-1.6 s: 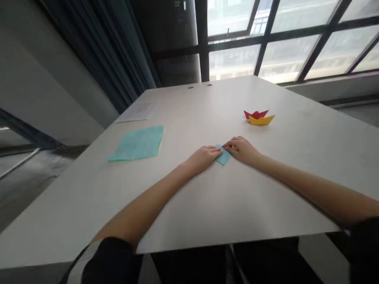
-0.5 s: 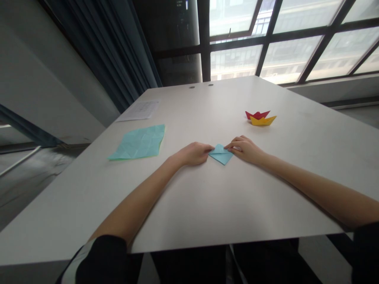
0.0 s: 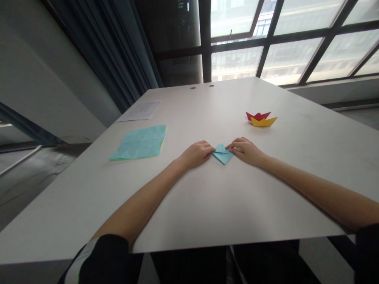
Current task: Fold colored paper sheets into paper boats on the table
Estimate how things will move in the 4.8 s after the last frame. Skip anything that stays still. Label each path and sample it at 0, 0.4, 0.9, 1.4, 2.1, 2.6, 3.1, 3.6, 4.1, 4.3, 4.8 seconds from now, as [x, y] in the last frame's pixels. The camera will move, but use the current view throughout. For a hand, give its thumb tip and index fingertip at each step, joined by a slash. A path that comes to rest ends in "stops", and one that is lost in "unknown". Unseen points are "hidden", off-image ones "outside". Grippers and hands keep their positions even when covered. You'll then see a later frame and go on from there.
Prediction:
small light blue folded paper boat: [223, 154] [221, 145] [223, 149] [223, 153] [223, 158] [225, 158] [225, 158] [224, 157] [223, 157] [223, 157] [226, 147]
left hand: [211, 153]/[216, 153] [209, 144]/[211, 144] [215, 150]/[215, 146] [213, 153]/[216, 152] [218, 162]/[221, 155] [221, 161]/[224, 160] [221, 161]/[224, 161] [222, 161]/[215, 161] [219, 162]/[214, 161] [217, 160]/[215, 159] [224, 151]/[221, 151]
right hand: [231, 150]/[226, 149] [232, 152]/[227, 147] [232, 150]/[232, 148] [232, 152]/[229, 150] [231, 159]/[226, 156] [232, 158]/[227, 158] [230, 158]/[228, 160] [228, 158]/[229, 157] [227, 159]/[223, 153] [227, 159]/[224, 154] [228, 152]/[230, 150]

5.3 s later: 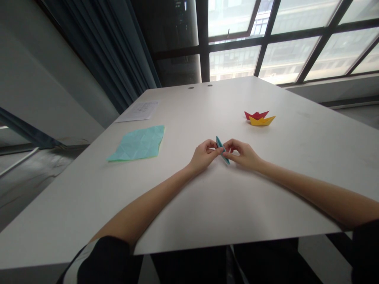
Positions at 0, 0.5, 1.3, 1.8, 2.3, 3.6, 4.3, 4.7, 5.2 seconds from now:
small light blue folded paper boat: [223, 150] [222, 152] [220, 156] [220, 153] [222, 153] [222, 153] [222, 156] [222, 149] [225, 141]
left hand: [223, 150]/[216, 150] [215, 152]/[219, 147] [212, 159]/[222, 155] [217, 162]/[221, 162] [221, 161]/[220, 158] [218, 148]/[217, 147] [221, 151]/[222, 150] [215, 143]/[215, 143] [220, 146]/[218, 139]
right hand: [224, 154]/[224, 150] [229, 151]/[226, 146] [229, 161]/[223, 160] [228, 158]/[225, 159] [225, 158]/[222, 154] [229, 148]/[228, 147] [228, 151]/[224, 150] [229, 150]/[227, 150] [229, 140]/[229, 141]

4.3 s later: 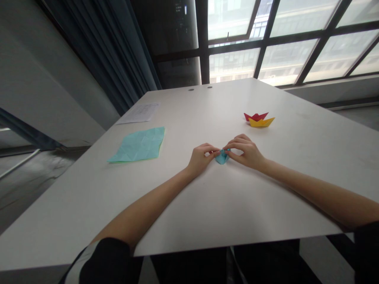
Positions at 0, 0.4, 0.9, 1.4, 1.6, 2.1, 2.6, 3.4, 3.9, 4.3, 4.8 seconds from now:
small light blue folded paper boat: [222, 157] [222, 150] [225, 142] [220, 149] [224, 157] [225, 156] [225, 158] [226, 144] [227, 142] [225, 152] [226, 154]
left hand: [220, 153]/[222, 152] [214, 145]/[215, 144] [220, 147]/[218, 140] [222, 149]/[220, 146] [229, 156]/[227, 153] [227, 154]/[224, 156] [226, 155]/[222, 159] [222, 147]/[217, 154] [225, 151]/[223, 150] [219, 151]/[222, 151] [219, 157]/[221, 151]
right hand: [227, 152]/[224, 151] [229, 151]/[227, 151] [229, 142]/[229, 143] [225, 148]/[226, 147] [226, 147]/[225, 145] [228, 144]/[227, 145] [227, 145]/[228, 148] [231, 140]/[230, 142] [230, 142]/[230, 140] [230, 152]/[225, 151] [228, 156]/[226, 153]

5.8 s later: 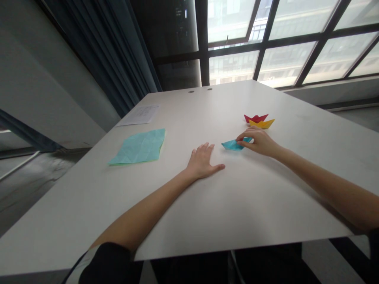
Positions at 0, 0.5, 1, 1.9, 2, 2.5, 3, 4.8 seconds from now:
small light blue folded paper boat: [235, 145] [266, 128] [270, 128] stops
right hand: [239, 142]/[237, 142] [269, 126]/[268, 126] [274, 126]/[272, 125] [270, 120]/[267, 110] [258, 129]/[253, 114] [231, 168]/[222, 147] [232, 166]/[223, 147] unknown

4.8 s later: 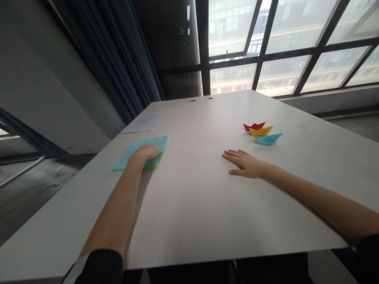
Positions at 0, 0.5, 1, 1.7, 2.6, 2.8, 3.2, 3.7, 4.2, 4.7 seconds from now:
creased light blue paper sheet: [143, 154] [147, 141] [192, 148] [213, 161] [220, 156] [220, 156] [219, 156] [218, 153] stops
left hand: [162, 152]/[155, 154] [153, 134]/[154, 131] [207, 160]/[209, 161] [223, 187]/[217, 184] [201, 161]/[196, 147] [201, 159]/[196, 148] [200, 156]/[200, 147] [202, 152]/[197, 143] stops

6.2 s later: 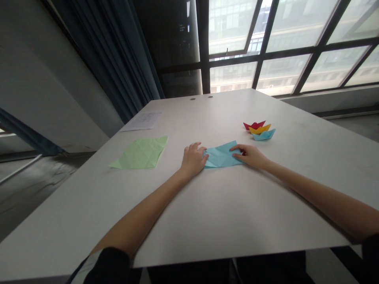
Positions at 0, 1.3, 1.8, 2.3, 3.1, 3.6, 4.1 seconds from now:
left hand: [207, 155]/[206, 150] [203, 171]/[198, 151] [199, 175]/[200, 149] [208, 171]/[210, 158] [202, 142]/[201, 143] [195, 155]/[193, 156] [196, 159]/[188, 160]
right hand: [234, 155]/[231, 152] [234, 166]/[227, 151] [234, 166]/[227, 151] [234, 165]/[228, 151] [235, 156]/[229, 152] [233, 161]/[227, 160] [236, 161]/[228, 158]

